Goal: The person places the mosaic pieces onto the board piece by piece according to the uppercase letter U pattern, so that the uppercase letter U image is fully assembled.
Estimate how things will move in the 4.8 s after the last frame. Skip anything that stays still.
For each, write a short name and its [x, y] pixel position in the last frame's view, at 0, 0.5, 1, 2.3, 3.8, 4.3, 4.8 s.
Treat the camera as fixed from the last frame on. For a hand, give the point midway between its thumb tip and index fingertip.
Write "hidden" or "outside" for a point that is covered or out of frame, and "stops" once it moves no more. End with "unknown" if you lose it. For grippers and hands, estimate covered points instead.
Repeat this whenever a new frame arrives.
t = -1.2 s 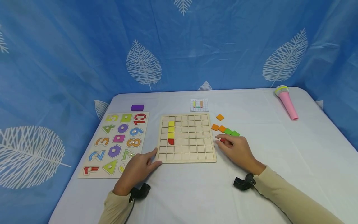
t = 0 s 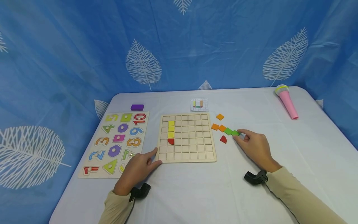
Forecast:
green square tile: [235, 133] [235, 134] [234, 133] [190, 140] [178, 141] stops
right hand: [237, 135] [238, 136] [238, 135] [192, 142] [179, 142] [179, 142] [182, 141]

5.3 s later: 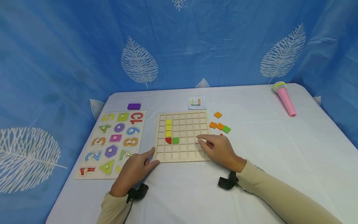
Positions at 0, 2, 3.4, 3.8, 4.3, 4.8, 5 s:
green square tile: [227, 129] [227, 129] [194, 136] [186, 139] [184, 139] stops
right hand: [199, 140] [230, 131] [196, 138] [188, 141] [186, 141] stops

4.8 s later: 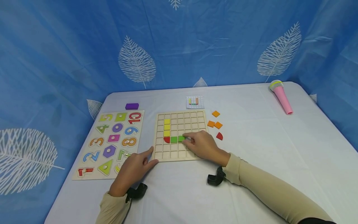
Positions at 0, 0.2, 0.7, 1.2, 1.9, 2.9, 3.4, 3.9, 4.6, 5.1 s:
red quarter-circle tile: [219, 136] [219, 136] [219, 136] [219, 136] [219, 136] [219, 136] [218, 137] [218, 137] [215, 138] [204, 140]
right hand: [184, 140] [183, 139] [183, 139] [193, 139] [221, 135] [222, 130] [219, 134] [218, 139] [215, 141] [204, 142]

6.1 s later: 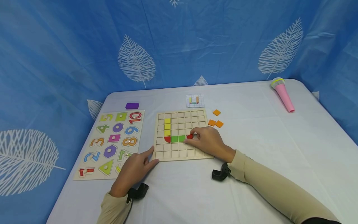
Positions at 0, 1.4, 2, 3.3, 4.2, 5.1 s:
right hand: [188, 139] [189, 138] [191, 139] [221, 126] stops

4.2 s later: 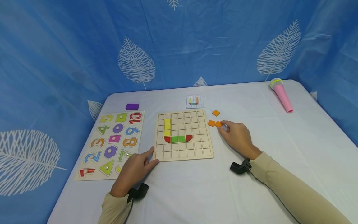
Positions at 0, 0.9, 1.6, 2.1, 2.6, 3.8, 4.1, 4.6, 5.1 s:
orange square tile: [218, 124] [217, 123] [206, 125] [195, 129] [189, 129] stops
right hand: [222, 125] [221, 124] [208, 126] [197, 131] [190, 131] [190, 132] [191, 131] [194, 129] [211, 123]

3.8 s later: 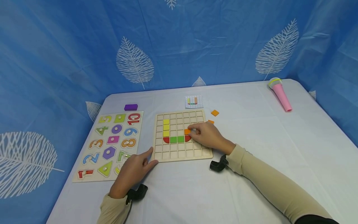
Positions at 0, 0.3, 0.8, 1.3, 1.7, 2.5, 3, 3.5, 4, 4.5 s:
right hand: [189, 132] [190, 131] [193, 129] [210, 123] [213, 123] [213, 124] [213, 124] [213, 123] [211, 123] [208, 123]

